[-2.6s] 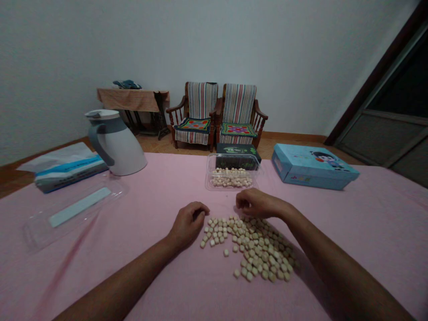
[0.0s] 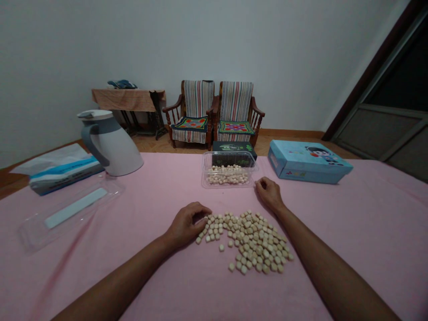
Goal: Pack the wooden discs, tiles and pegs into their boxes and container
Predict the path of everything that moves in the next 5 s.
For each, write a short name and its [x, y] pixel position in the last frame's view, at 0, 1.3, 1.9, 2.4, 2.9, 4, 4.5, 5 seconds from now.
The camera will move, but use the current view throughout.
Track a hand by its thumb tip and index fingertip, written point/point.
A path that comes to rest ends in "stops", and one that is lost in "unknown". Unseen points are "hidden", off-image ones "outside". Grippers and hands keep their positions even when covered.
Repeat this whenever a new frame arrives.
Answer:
pile of small wooden discs: [251, 240] [232, 231] [237, 227] stops
small wooden disc: hidden hidden hidden [238, 199] [234, 184] hidden hidden hidden
small wooden disc: hidden hidden hidden hidden hidden [229, 196] [233, 179] hidden
left hand: [206, 220]/[212, 215] [228, 256]/[230, 215] [214, 225]/[213, 204] stops
right hand: [257, 182]/[258, 188] [240, 248]/[232, 210] [241, 196]/[238, 195] [245, 201]/[239, 201] [240, 188]/[234, 189] [235, 198]/[231, 198] [238, 184]/[233, 182] [239, 200]/[235, 199]

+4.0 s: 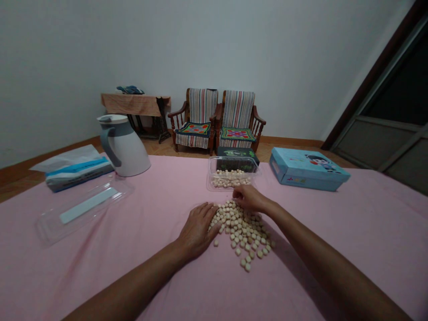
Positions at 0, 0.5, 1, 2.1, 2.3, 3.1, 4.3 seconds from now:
small wooden disc: [234, 199] [238, 182] hidden hidden hidden hidden hidden
small wooden disc: hidden hidden hidden [241, 206] [247, 195] hidden hidden
small wooden disc: hidden hidden hidden hidden hidden [247, 210] [256, 179]
right hand: [239, 200]/[235, 200] [243, 187]/[238, 185] [243, 202]/[239, 202] [247, 208]/[241, 208] [251, 197]/[246, 196] [255, 212]/[248, 213] [257, 184]/[254, 179]

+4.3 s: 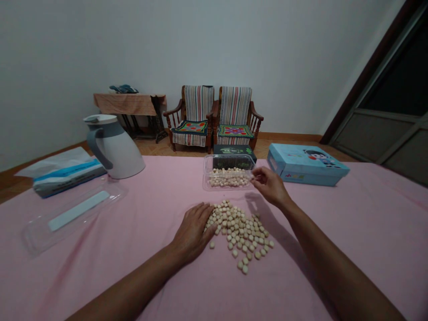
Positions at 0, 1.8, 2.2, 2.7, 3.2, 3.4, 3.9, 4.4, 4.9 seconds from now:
small wooden disc: hidden [248, 192] [249, 194] [257, 163] hidden hidden hidden hidden hidden
small wooden disc: hidden hidden hidden hidden [257, 215] [258, 215] [275, 152] hidden hidden

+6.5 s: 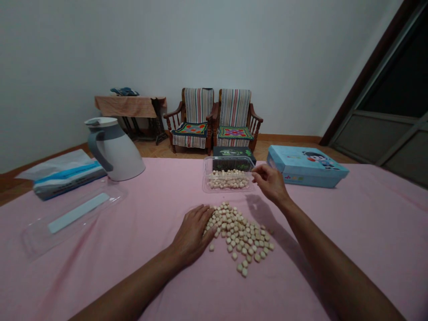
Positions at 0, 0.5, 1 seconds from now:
left hand: [214, 228]/[215, 211] [207, 219]/[214, 208] [200, 221]/[203, 219]
right hand: [253, 174]/[252, 173] [259, 189]/[258, 193] [259, 189]/[258, 192]

